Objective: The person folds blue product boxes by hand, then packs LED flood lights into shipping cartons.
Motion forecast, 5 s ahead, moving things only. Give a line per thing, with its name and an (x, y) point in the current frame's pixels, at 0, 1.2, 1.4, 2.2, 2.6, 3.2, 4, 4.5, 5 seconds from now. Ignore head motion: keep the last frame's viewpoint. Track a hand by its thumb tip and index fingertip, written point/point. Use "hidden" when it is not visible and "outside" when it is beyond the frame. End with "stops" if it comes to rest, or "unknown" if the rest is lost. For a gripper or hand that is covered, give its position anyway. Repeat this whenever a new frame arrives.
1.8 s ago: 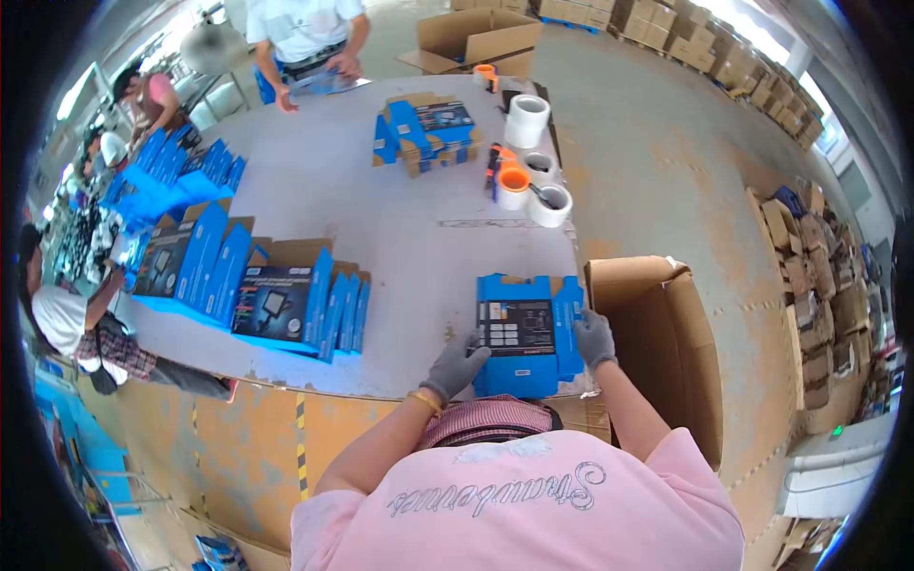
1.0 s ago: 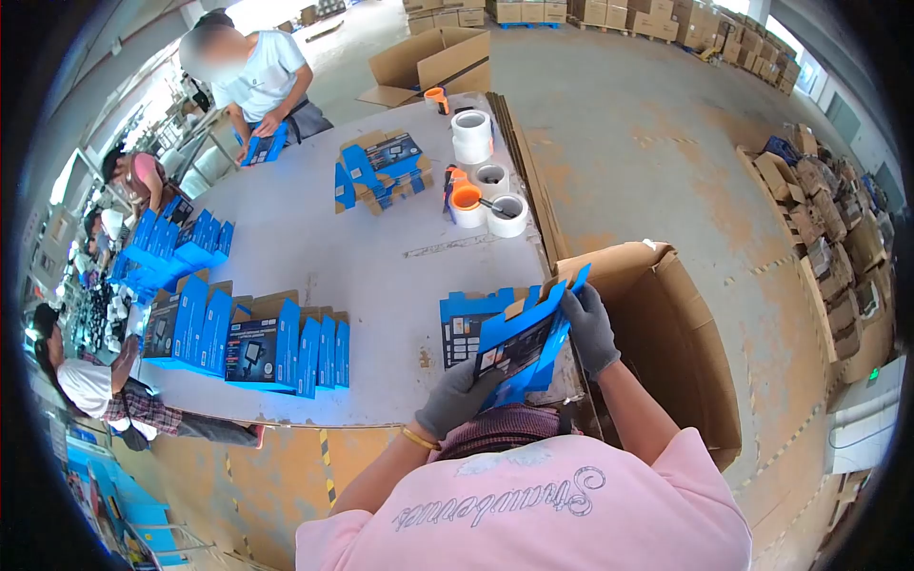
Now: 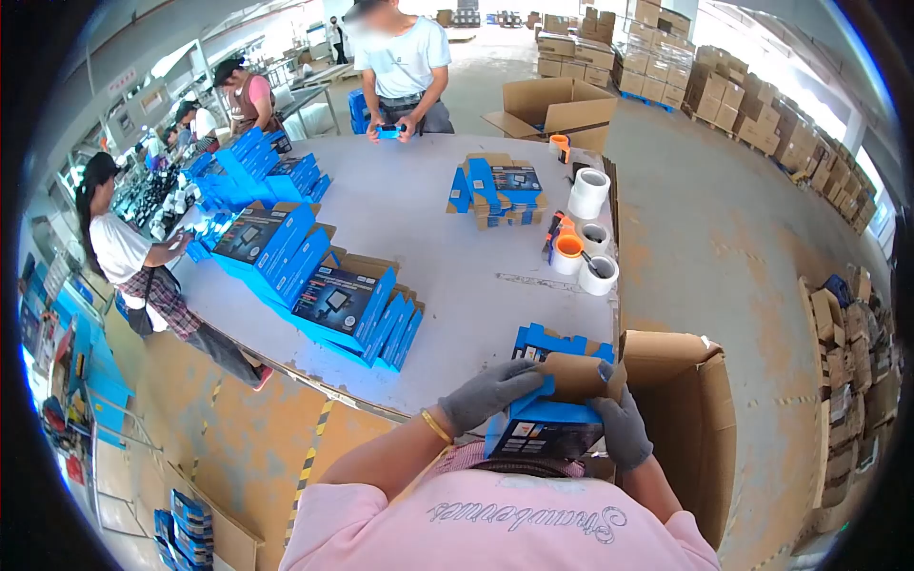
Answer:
blue product box: (550, 417) (554, 418) (552, 418) (504, 413) (449, 305) (326, 280) stops
blue product box: (554, 345) (554, 345) (554, 345) (554, 345) (554, 345) (554, 345) (558, 379) (551, 383) (599, 380)
left hand: (538, 382)/(546, 373) (531, 374)/(545, 373) (545, 381)/(544, 372) (471, 376)/(482, 373) (290, 311)/(317, 297) (270, 335)/(275, 321) (591, 399)/(586, 394) (535, 370)/(526, 366) (584, 395)/(584, 380)
right hand: (595, 401)/(600, 369) (595, 385)/(581, 379) (581, 382)/(570, 375) (571, 374)/(582, 346) (454, 354)/(476, 293) (368, 336)/(349, 305) (612, 367)/(614, 363) (596, 379)/(608, 371) (636, 358)/(629, 364)

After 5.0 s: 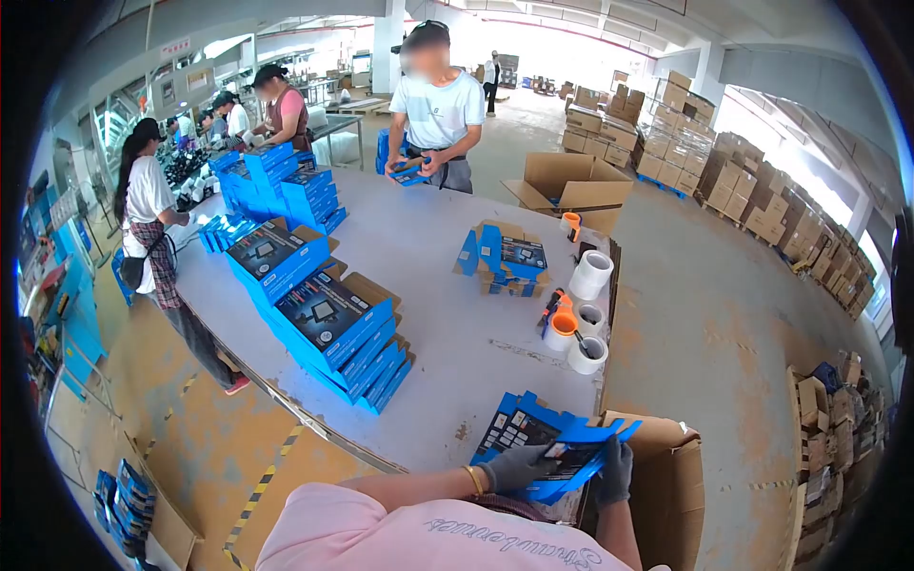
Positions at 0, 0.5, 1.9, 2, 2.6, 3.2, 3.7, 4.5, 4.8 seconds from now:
blue product box: (574, 454) (572, 461) (545, 473) (542, 473) (535, 486) (528, 482) (515, 392) (345, 296) (345, 296)
left hand: (557, 466)/(559, 452) (550, 482)/(559, 472) (525, 448)/(535, 426) (534, 443)/(541, 428) (533, 439)/(546, 443) (539, 463)/(546, 444) (396, 373)/(414, 367) (284, 394)/(298, 390) (284, 360)/(292, 368)
right hand: (613, 437)/(606, 442) (625, 442)/(615, 443) (594, 464)/(592, 438) (591, 465)/(592, 439) (592, 467)/(586, 458) (568, 469)/(565, 445) (554, 440)/(588, 370) (383, 364)/(400, 343) (403, 381)/(405, 393)

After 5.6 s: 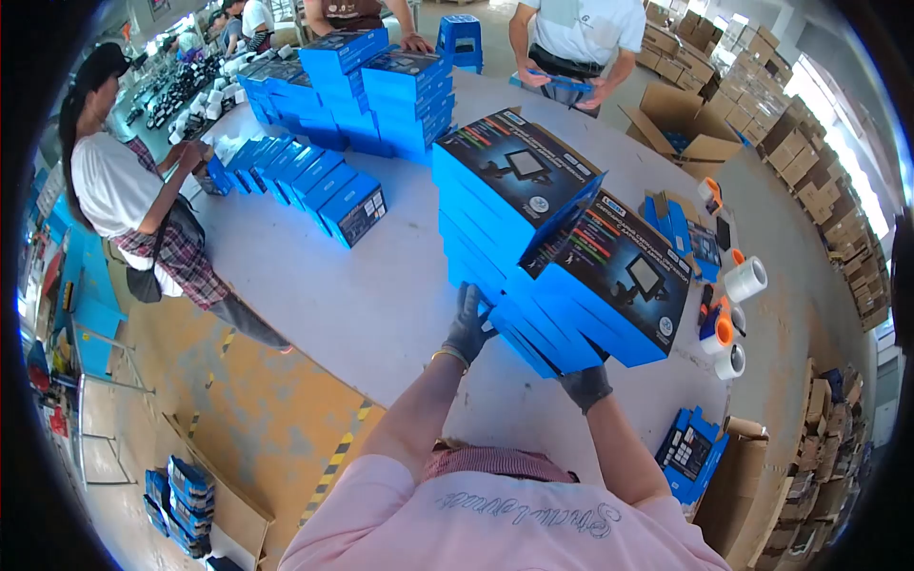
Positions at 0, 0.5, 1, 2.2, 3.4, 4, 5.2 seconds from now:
blue product box: (621, 278) (590, 149) (563, 99) hidden hidden hidden hidden
stack of blue product boxes: (536, 257) (514, 149) (504, 127) stops
blue product box: (690, 454) (690, 454) (690, 454) (688, 465) (721, 522) (733, 504) (720, 501)
left hand: (468, 288)/(468, 283) (466, 185)/(462, 191) (457, 186)/(457, 190) (690, 463)/(681, 459) (705, 541)/(719, 506) (738, 485)/(741, 472) (727, 492)/(720, 481)
right hand: (578, 340)/(564, 329) (565, 218)/(547, 221) (560, 177)/(549, 185) (712, 452)/(712, 452) (739, 519)/(750, 493) (760, 499)/(755, 479) (736, 512)/(745, 487)

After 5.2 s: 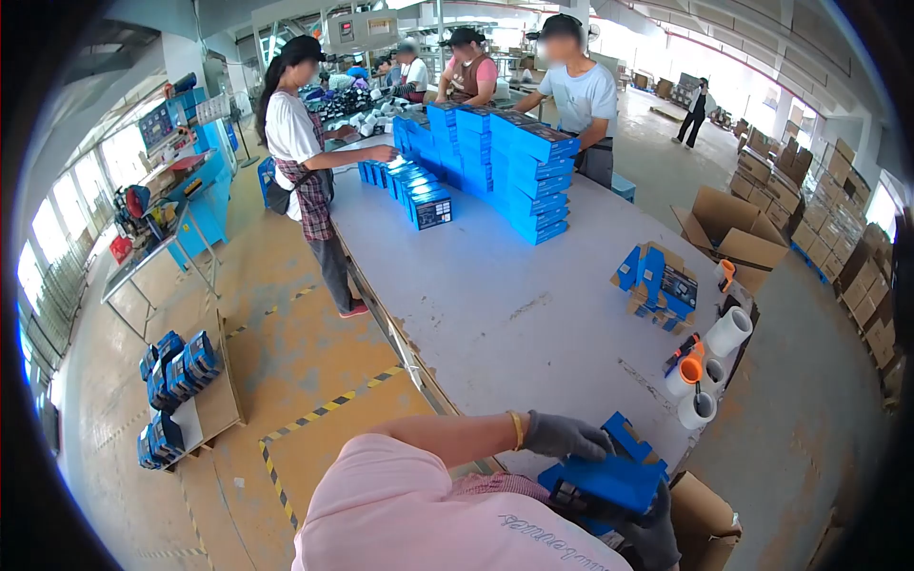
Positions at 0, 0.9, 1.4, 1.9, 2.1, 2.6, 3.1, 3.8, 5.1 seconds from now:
blue product box: (607, 485) (510, 394) stops
blue product box: (626, 435) (626, 435) (639, 474) (683, 492) (664, 483) (622, 479) (602, 487) (598, 490) (516, 379)
left hand: (607, 452)/(612, 455) (542, 409)/(547, 393) (613, 465)/(613, 456) (635, 509)/(657, 476) (622, 489)/(650, 439) (600, 483)/(619, 443) (609, 454)/(625, 441) (618, 462)/(619, 463) (490, 373)/(497, 366)
right hand: (628, 517)/(647, 482) (638, 509)/(650, 502) (645, 492)/(652, 493) (688, 503)/(690, 495) (673, 510)/(679, 489) (661, 495)/(672, 468) (648, 496)/(661, 460) (648, 492)/(645, 481) (510, 441)/(502, 418)

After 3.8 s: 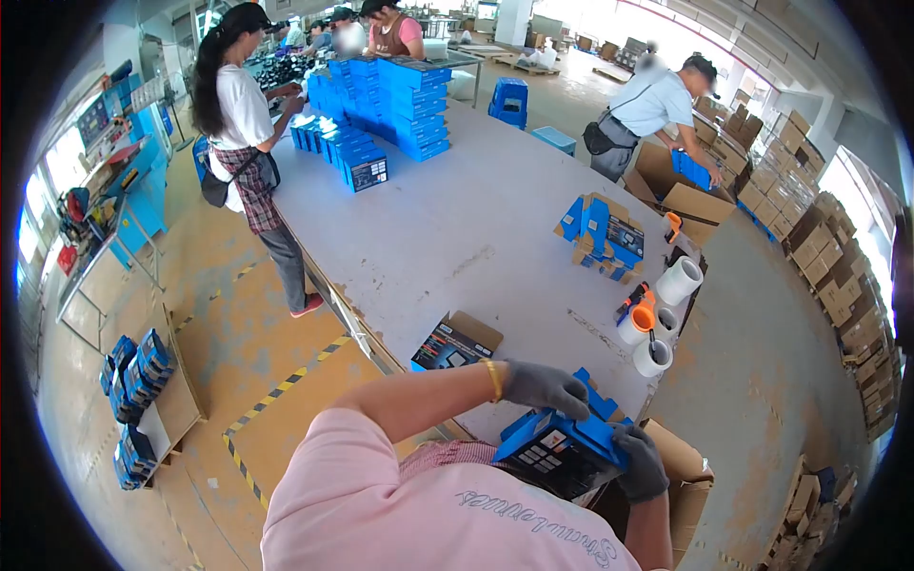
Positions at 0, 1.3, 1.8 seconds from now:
blue product box: (567, 445) (465, 336) (465, 345)
left hand: (583, 415)/(584, 416) (437, 332)/(445, 324) (553, 411)/(553, 404)
right hand: (617, 443)/(612, 432) (467, 401)/(456, 378) (603, 459)/(618, 455)

